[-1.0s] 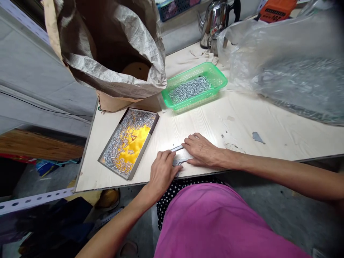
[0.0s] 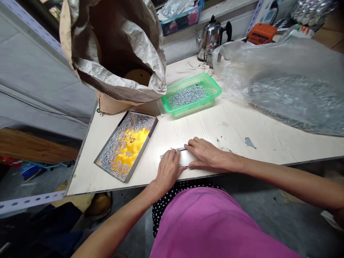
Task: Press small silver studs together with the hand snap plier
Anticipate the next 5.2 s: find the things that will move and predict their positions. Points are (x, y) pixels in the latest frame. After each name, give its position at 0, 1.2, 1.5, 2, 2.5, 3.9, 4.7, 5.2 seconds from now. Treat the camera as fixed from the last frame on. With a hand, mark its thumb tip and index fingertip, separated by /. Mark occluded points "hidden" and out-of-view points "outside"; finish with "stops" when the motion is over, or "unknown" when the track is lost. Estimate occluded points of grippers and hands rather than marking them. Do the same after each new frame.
silver hand snap plier: (182, 159) (173, 164) (172, 164) (172, 162) (173, 161) (172, 161) (172, 163) (176, 162)
left hand: (186, 166)/(182, 152) (207, 184)/(196, 156) (211, 195)/(206, 174) (125, 154)/(128, 155) (127, 156)/(128, 161) (170, 170)/(167, 174) (171, 171)/(166, 177) (179, 167)/(178, 153)
right hand: (188, 163)/(187, 152) (165, 166)/(163, 164) (159, 163)/(159, 163) (176, 117)/(174, 113) (187, 164)/(184, 162) (184, 163)/(184, 162) (184, 166)/(178, 148) (184, 165)/(180, 153)

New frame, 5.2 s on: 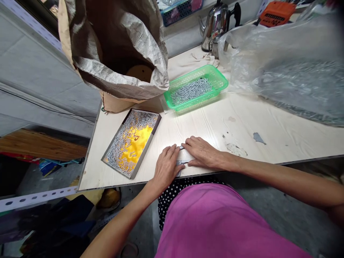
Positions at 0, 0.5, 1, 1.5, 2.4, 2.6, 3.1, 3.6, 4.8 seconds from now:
silver hand snap plier: (180, 159) (187, 155) (185, 154) (172, 160) stops
left hand: (183, 164)/(182, 150) (191, 161)/(189, 152) (188, 158)/(184, 149) (209, 182)/(202, 161) (151, 156)/(155, 151) (140, 151)/(142, 150) (137, 152)/(141, 154) (134, 150)/(136, 154) (172, 167)/(167, 173)
right hand: (188, 162)/(184, 150) (194, 159)/(193, 151) (191, 156)/(189, 149) (184, 135)/(186, 135) (162, 106)/(161, 106) (175, 93)/(170, 81) (186, 164)/(185, 165) (187, 166)/(184, 165) (190, 162)/(187, 164)

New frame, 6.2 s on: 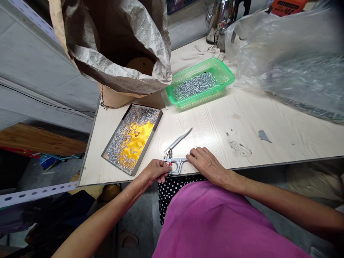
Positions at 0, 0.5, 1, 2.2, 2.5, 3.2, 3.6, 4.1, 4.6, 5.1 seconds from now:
silver hand snap plier: (176, 158) (177, 158) (177, 158) (187, 153) (187, 154) (171, 159) stops
left hand: (176, 169)/(169, 173) (176, 167)/(170, 173) (176, 167)/(169, 172) (191, 159)/(188, 150) (190, 156)/(187, 154) (203, 175)/(200, 161) (206, 182)/(199, 165) (138, 149)/(140, 151) (145, 153)/(146, 153) (167, 165)/(164, 169)
right hand: (194, 159)/(190, 162) (193, 164)/(183, 137) (192, 161)/(186, 141) (196, 155)/(196, 153) (193, 154)/(196, 158) (182, 135)/(182, 133) (160, 169)/(163, 170) (169, 95)/(166, 92) (188, 167)/(186, 165) (187, 164)/(188, 166)

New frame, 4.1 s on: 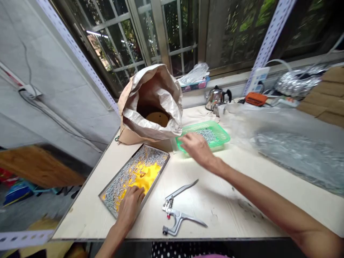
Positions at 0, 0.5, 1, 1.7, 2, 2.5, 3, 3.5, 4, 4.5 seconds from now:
silver hand snap plier: (176, 211) (177, 210) (176, 211) (176, 212) (175, 213) (176, 212) (184, 208) (186, 199) (177, 202) (179, 211)
left hand: (144, 191)/(145, 193) (152, 198)/(152, 198) (173, 218)/(168, 224) (174, 225)/(169, 228) (174, 224)/(168, 228) (171, 222)/(166, 230) (189, 221)/(190, 193) (192, 200)/(187, 198) (205, 219)/(199, 198) (224, 245)/(211, 216)
right hand: (183, 145)/(180, 142) (197, 225)/(195, 222) (196, 221)/(197, 224) (192, 225)/(188, 198) (192, 223)/(183, 189) (192, 219)/(182, 196) (200, 226)/(193, 195) (194, 196)/(196, 196) (194, 186)/(192, 182) (177, 204)/(175, 202)

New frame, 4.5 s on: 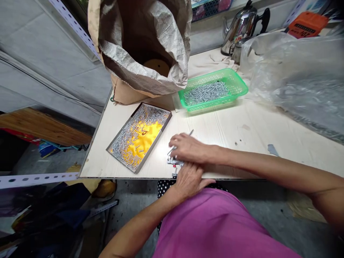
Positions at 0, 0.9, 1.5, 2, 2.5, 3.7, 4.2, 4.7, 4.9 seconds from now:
left hand: (217, 184)/(208, 164) (141, 153)/(142, 157) (144, 147)/(143, 148) (132, 157)/(130, 160) (127, 158)/(128, 157) (175, 169)/(174, 172) (176, 171)/(174, 174) stops
right hand: (176, 156)/(175, 155) (195, 96)/(196, 93) (133, 146)/(139, 149) (122, 157)/(133, 157) (130, 150)/(129, 143) (194, 169)/(187, 161) (196, 166)/(187, 162) (192, 165)/(190, 162) (191, 166)/(184, 145)

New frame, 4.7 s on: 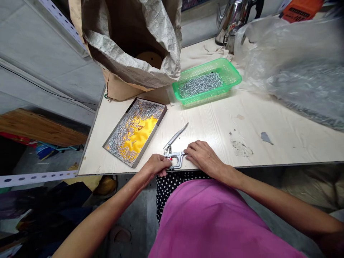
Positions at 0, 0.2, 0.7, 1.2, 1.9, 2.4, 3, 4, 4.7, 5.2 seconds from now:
silver hand snap plier: (176, 153) (176, 153) (175, 152) (180, 151) (186, 144) (176, 144) (177, 152) stops
left hand: (173, 163)/(170, 168) (173, 163)/(170, 167) (174, 162)/(171, 166) (185, 157)/(182, 139) (190, 144)/(186, 143) (193, 152)/(191, 140) (212, 184)/(211, 175) (138, 143)/(140, 145) (172, 157)/(169, 162) (174, 160)/(170, 166)
right hand: (188, 156)/(186, 153) (187, 157)/(179, 137) (187, 156)/(181, 137) (186, 154)/(186, 143) (193, 139)/(194, 141) (191, 140)/(189, 134) (170, 162)/(173, 161) (178, 143)/(177, 143) (192, 151)/(193, 155) (193, 152)/(193, 155)

